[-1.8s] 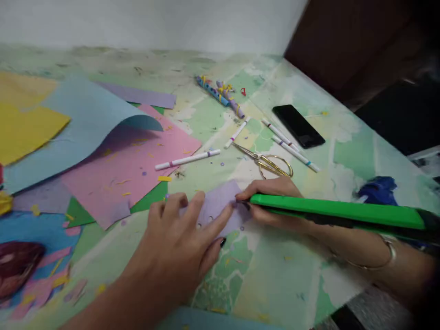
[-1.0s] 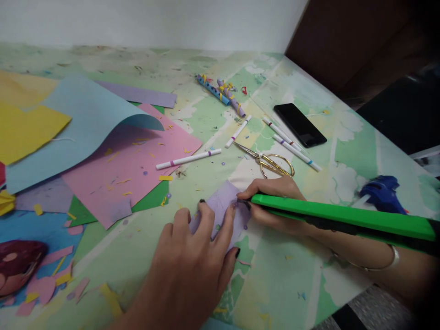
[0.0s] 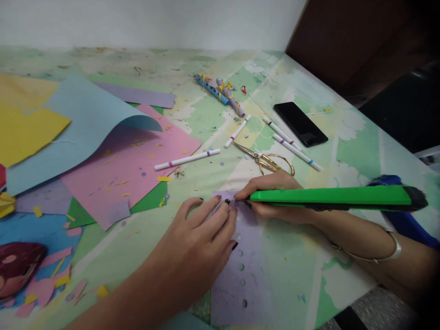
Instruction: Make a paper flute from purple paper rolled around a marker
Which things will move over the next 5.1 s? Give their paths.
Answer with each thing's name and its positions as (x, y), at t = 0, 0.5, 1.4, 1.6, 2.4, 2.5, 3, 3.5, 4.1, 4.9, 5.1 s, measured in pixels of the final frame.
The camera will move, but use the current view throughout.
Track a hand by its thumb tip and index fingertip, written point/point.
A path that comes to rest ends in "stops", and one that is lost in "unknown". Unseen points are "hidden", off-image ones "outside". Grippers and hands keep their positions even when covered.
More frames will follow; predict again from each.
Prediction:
purple paper strip with holes: (242, 252) (242, 252) (241, 253) (241, 252) (257, 248) (257, 247) (264, 240) (264, 241) (272, 238) stops
green utility knife: (331, 198) (333, 198) (329, 193) (330, 193) (338, 200) (332, 193) (337, 200) (340, 203) (334, 201) (345, 210) (347, 211)
left hand: (234, 241)/(241, 216) (235, 239)/(241, 216) (234, 238)/(241, 217) (234, 239)/(241, 216) (221, 199)/(218, 199) (222, 199)/(217, 200) (221, 198)/(215, 205) (221, 198)/(216, 205) (225, 199)/(218, 207) (228, 195)/(222, 202) (227, 195)/(222, 202)

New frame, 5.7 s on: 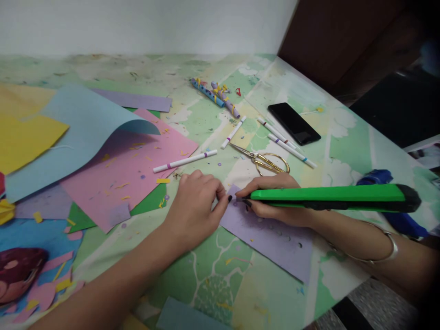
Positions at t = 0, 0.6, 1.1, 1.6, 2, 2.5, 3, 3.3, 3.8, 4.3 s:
purple paper strip with holes: (269, 232) (269, 232) (270, 232) (242, 217) stops
green utility knife: (331, 198) (336, 206) (338, 205) (330, 202) (335, 208) (336, 210) (332, 200) (334, 200) (336, 200) (338, 208)
left hand: (225, 194)/(220, 203) (225, 194)/(220, 203) (225, 195)/(220, 203) (227, 190)/(223, 187) (223, 187)/(222, 190) (224, 187)/(223, 191) (226, 201)/(221, 197) stops

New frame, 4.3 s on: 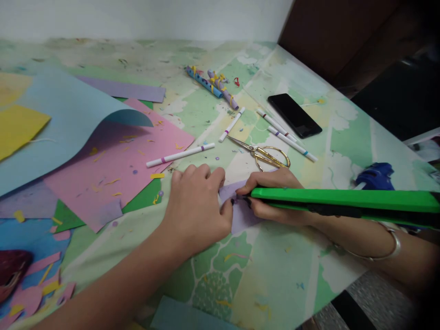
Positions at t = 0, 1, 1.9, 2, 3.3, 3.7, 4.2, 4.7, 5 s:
purple paper strip with holes: (241, 212) (246, 204) (244, 202) (243, 202) (228, 194) (215, 194) (212, 191) stops
green utility knife: (344, 203) (332, 217) (344, 210) (343, 210) (338, 202) (304, 195) (285, 189) (278, 196) (277, 202)
left hand: (227, 199)/(220, 191) (214, 173)/(209, 184) (226, 188)/(236, 187) (228, 188)/(237, 187) (206, 216)/(198, 221) (214, 268)/(221, 241) (210, 272)/(219, 239) stops
right hand: (254, 199)/(244, 199) (251, 190)/(262, 175) (258, 184)/(274, 175) (259, 184)/(274, 176) (274, 189)/(252, 168) (218, 205)/(216, 199) (222, 204)/(208, 203) (220, 205)/(206, 208) (222, 206)/(206, 210)

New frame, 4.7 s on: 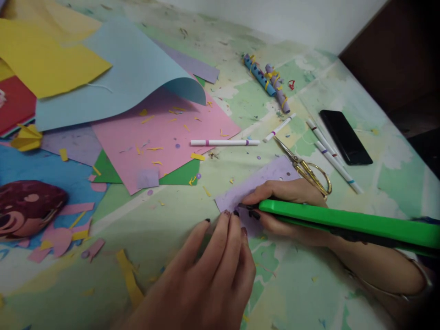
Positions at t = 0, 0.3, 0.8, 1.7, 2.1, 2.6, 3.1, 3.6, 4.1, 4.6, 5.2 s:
purple paper strip with holes: (252, 189) (252, 188) (253, 187) (258, 185) (258, 185) (258, 186) (259, 189) (274, 192) (259, 173) (262, 171) (246, 158)
green utility knife: (352, 225) (351, 231) (354, 232) (360, 244) (362, 245) (366, 250) (390, 234) (418, 290) (338, 299) (347, 307) (372, 288)
left hand: (238, 274)/(247, 243) (238, 273)/(248, 242) (238, 268)/(248, 241) (246, 266)/(255, 239) (244, 262)/(255, 238) (245, 259)/(255, 238) (241, 232)/(245, 221) (232, 206)/(227, 205) (259, 222)/(239, 201) (264, 227)/(251, 190) (252, 215)/(253, 198)
right hand: (259, 209)/(246, 207) (263, 210)/(248, 210) (261, 212)/(248, 209) (260, 216)/(249, 210) (261, 216)/(251, 212) (262, 219)/(252, 215) (273, 199)/(268, 191) (312, 193)/(314, 180) (269, 234)/(291, 254) (274, 236)/(299, 260) (278, 222)/(318, 215)

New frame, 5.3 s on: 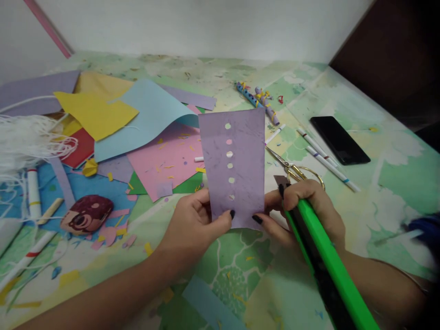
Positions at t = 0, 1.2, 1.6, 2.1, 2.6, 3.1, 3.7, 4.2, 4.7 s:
purple paper strip with holes: (233, 169) (241, 165) (246, 163) (240, 169) (238, 170) (242, 166) (236, 168) (232, 168) (234, 199)
green utility knife: (323, 258) (336, 254) (340, 252) (338, 255) (334, 255) (333, 250) (332, 251) (329, 258) (286, 226)
left hand: (238, 213)/(240, 202) (238, 215)/(244, 209) (236, 214)/(246, 207) (248, 222)/(248, 223) (243, 210)/(243, 212) (212, 184)/(210, 176) (236, 208)/(238, 187) (237, 211)/(236, 211) (213, 176)/(214, 182)
right hand: (260, 217)/(286, 210) (266, 208)/(289, 196) (269, 206)/(292, 197) (267, 211)/(292, 201) (264, 212)/(288, 200) (265, 203)/(285, 192) (263, 206)/(285, 193) (262, 208)/(286, 200) unknown

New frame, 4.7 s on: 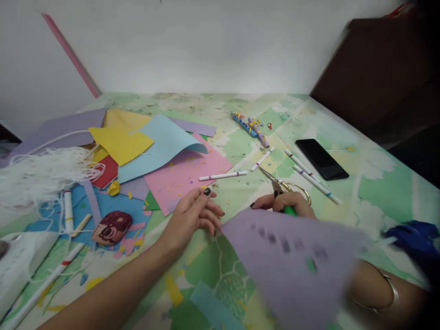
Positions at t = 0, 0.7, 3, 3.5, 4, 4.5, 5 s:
purple paper strip with holes: (231, 211) (235, 262) (246, 246) (248, 247) (249, 243) (245, 207) (247, 208)
green utility knife: (266, 247) (228, 242) stops
gold scissors: (283, 186) (283, 186) (261, 223) (261, 224) (263, 222) stops
left hand: (214, 193)/(215, 198) (215, 205)/(218, 204) (216, 214)/(218, 200) (217, 214)/(219, 201) (215, 212)/(218, 197) (214, 213)/(219, 197) (217, 219)/(219, 201)

